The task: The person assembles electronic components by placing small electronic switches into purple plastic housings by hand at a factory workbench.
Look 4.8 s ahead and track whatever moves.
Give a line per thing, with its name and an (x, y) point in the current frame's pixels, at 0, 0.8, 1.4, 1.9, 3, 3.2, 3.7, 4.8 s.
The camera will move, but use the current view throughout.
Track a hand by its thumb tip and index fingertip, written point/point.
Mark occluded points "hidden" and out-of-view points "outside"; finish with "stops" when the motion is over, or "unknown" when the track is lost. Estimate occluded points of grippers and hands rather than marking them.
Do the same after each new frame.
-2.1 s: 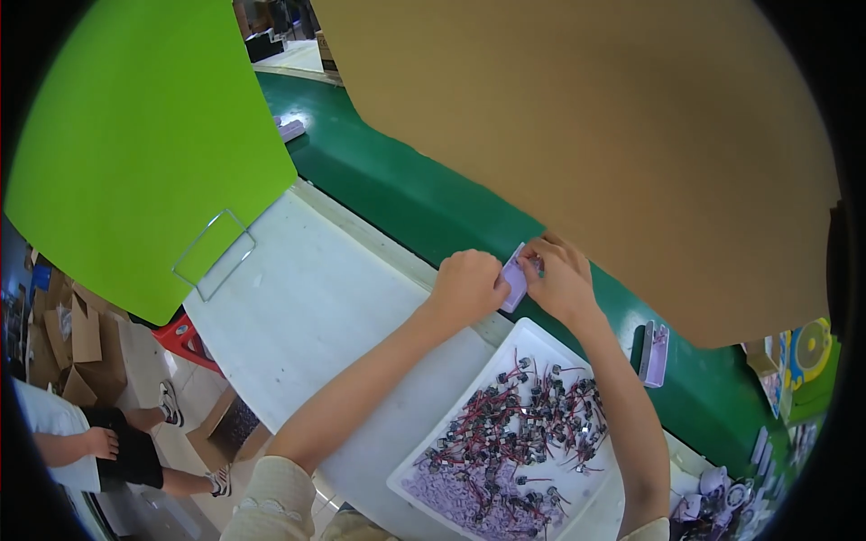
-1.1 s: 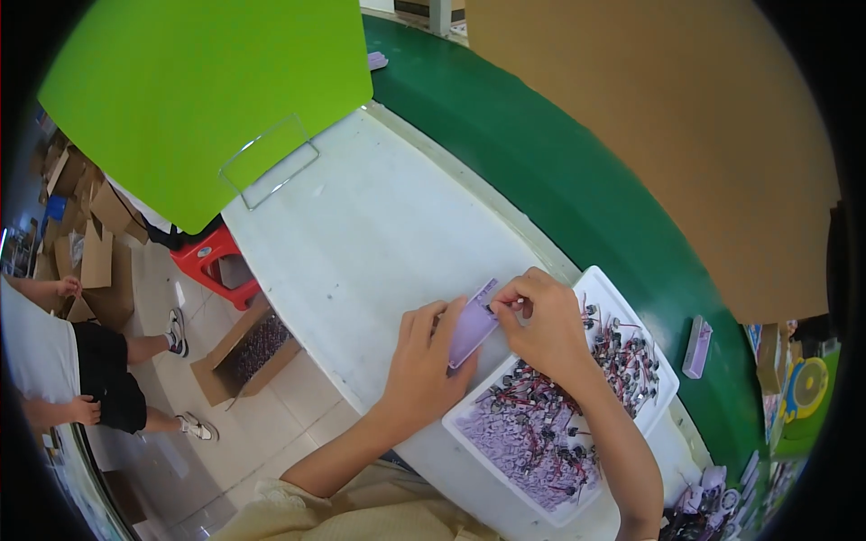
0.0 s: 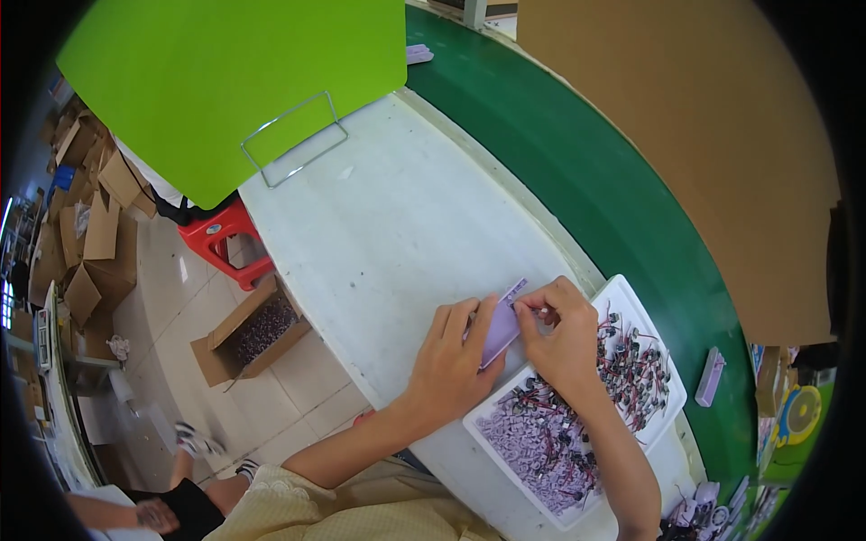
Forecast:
purple plastic housing: (501, 325) (535, 312) (709, 263) (729, 332) stops
purple plastic housing: (418, 54) (418, 54) (418, 54) (418, 54) (459, 82) (534, 126) (517, 314) (494, 314)
small switch with red wires: hidden hidden (627, 433) (568, 428) (623, 441) (624, 466) (596, 429) (616, 430)
left hand: (494, 349)/(493, 296) (485, 326)/(485, 279) (665, 233)/(666, 212) (645, 242)/(643, 214) (438, 97)/(442, 92) (492, 140)/(497, 135) (475, 337)/(489, 311) (613, 435)/(607, 438)
right hand: (521, 309)/(527, 308) (544, 340)/(554, 313) (630, 443)/(636, 432) (581, 446)/(596, 441) (654, 452)/(653, 449) (650, 461)/(651, 457) (615, 446)/(623, 437) (605, 445)/(621, 437)

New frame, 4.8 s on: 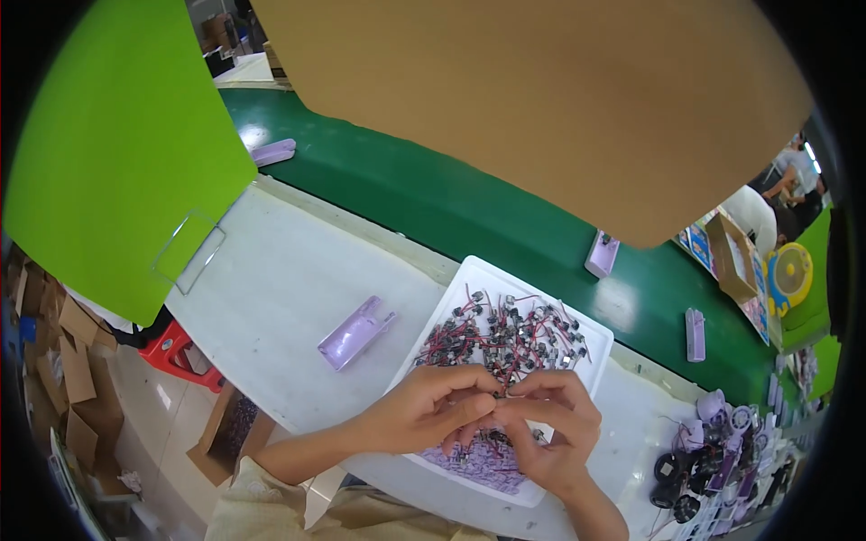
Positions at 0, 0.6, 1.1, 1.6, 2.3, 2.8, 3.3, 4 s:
purple plastic housing: (356, 334) (356, 334) (356, 334) (355, 344) (352, 345) (354, 336) (359, 334) (466, 201)
small switch with red wires: (498, 396) (478, 351) (419, 333) (369, 320) (361, 320) (364, 315) (352, 314) (467, 188)
left hand: (491, 401)/(495, 406) (476, 370)/(484, 358) (366, 301)/(358, 283) (374, 314)/(367, 327) (378, 315)/(365, 328) (386, 380)/(367, 325) (378, 375)/(354, 346) (466, 224)/(445, 206)
right hand: (500, 414)/(499, 401) (490, 361)/(508, 339) (446, 334)/(443, 330) (399, 324)/(407, 319) (396, 326)/(400, 322) (392, 328)/(397, 325) (414, 319)/(415, 315) (546, 438)/(555, 427)

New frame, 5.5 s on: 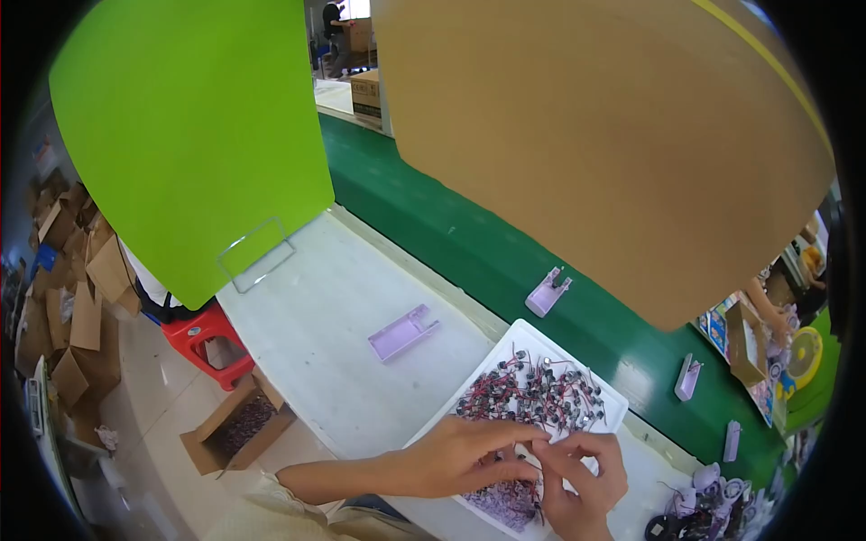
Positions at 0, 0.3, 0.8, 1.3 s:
small switch with red wires: (529, 448) (536, 435) (515, 407) (499, 432)
left hand: (521, 469)/(541, 431) (535, 451)/(540, 435) (503, 408)/(513, 414) (492, 417)/(489, 446)
right hand: (544, 454)/(543, 446) (555, 445)/(553, 416) (548, 443)/(582, 407) (513, 435)/(503, 424)

